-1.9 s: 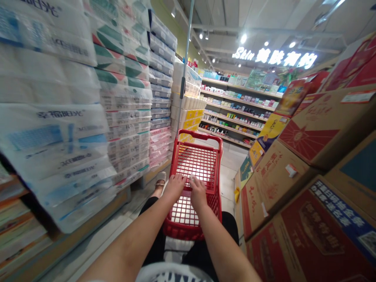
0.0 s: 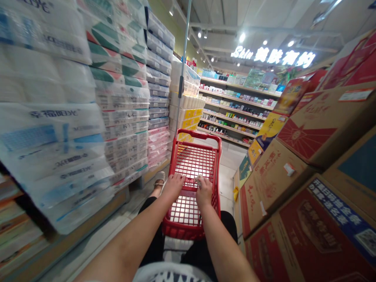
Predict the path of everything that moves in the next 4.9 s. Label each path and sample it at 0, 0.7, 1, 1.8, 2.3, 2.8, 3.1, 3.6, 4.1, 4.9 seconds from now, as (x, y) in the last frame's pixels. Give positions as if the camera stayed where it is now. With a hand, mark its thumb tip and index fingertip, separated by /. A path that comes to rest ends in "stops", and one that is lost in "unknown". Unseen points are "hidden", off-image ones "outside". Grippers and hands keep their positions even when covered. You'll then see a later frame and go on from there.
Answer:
small crumpled white cloth: (198, 179) (196, 178) (197, 178) (194, 178) (204, 178) (191, 179) (192, 180) (188, 182) (197, 182) (198, 182)
right hand: (202, 187)/(196, 179) (199, 187)/(192, 180) (200, 188)/(193, 180) (197, 187)/(191, 180) (204, 186)/(200, 177) (193, 189)/(186, 184) (193, 189)/(187, 185) (191, 191)/(184, 189) (199, 188)/(193, 187) (202, 185)/(200, 178)

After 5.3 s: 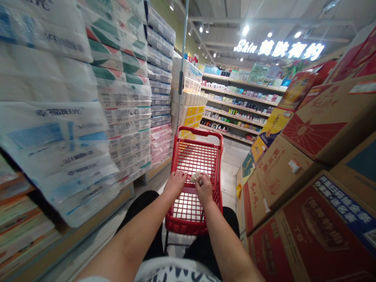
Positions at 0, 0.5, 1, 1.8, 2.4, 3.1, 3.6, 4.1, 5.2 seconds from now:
small crumpled white cloth: (196, 178) (200, 180) (199, 181) (198, 184) (205, 180) (198, 182) (197, 182) (205, 180) (203, 180)
right hand: (198, 182)/(196, 180) (202, 181)/(197, 176) (199, 184)/(199, 174) (200, 189)/(196, 185) (207, 186)/(202, 178) (203, 186)/(197, 179) (201, 187)/(196, 178) (205, 184)/(201, 176) (204, 185)/(199, 176)

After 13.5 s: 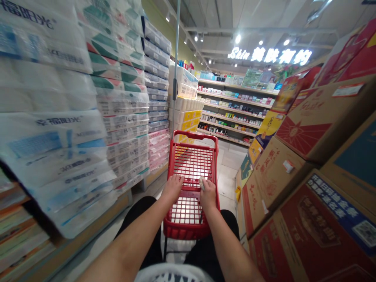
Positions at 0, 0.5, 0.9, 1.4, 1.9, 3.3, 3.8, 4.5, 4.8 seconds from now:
red shopping cart: (190, 179) (190, 178) (190, 178) (190, 178) (189, 179) (192, 178) (195, 181) (195, 185) (193, 184)
small crumpled white cloth: (201, 183) (194, 185) (194, 184) (197, 184) (195, 184) (198, 186) (200, 169) stops
left hand: (176, 187)/(184, 177) (176, 187)/(183, 177) (177, 187)/(184, 177) (177, 185)/(183, 177) (176, 187)/(183, 178) (176, 186)/(184, 175) (176, 188)/(186, 178) (187, 176)/(183, 177) (181, 172)/(183, 167)
right hand: (203, 189)/(199, 179) (200, 192)/(194, 182) (199, 191)/(193, 181) (199, 190)/(194, 180) (198, 191)/(193, 181) (204, 194)/(197, 188) (203, 175)/(200, 167) (201, 178)/(200, 171) (202, 176)/(196, 171)

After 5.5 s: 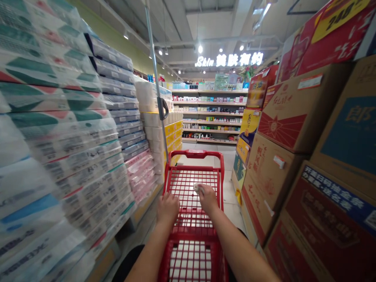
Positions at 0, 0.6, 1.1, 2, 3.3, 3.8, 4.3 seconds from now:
small crumpled white cloth: (197, 188) (191, 190) (198, 186) (192, 191) (186, 191) (188, 189) (185, 193)
left hand: (178, 199)/(177, 203) (182, 200)/(180, 197) (182, 192)/(181, 193) (181, 194)/(181, 191) stops
right hand: (200, 189)/(197, 185) (194, 198)/(188, 191) (199, 192)/(195, 187) (193, 195)/(190, 190) (189, 202)/(184, 196) (186, 195)/(185, 183) (193, 209)/(181, 196)

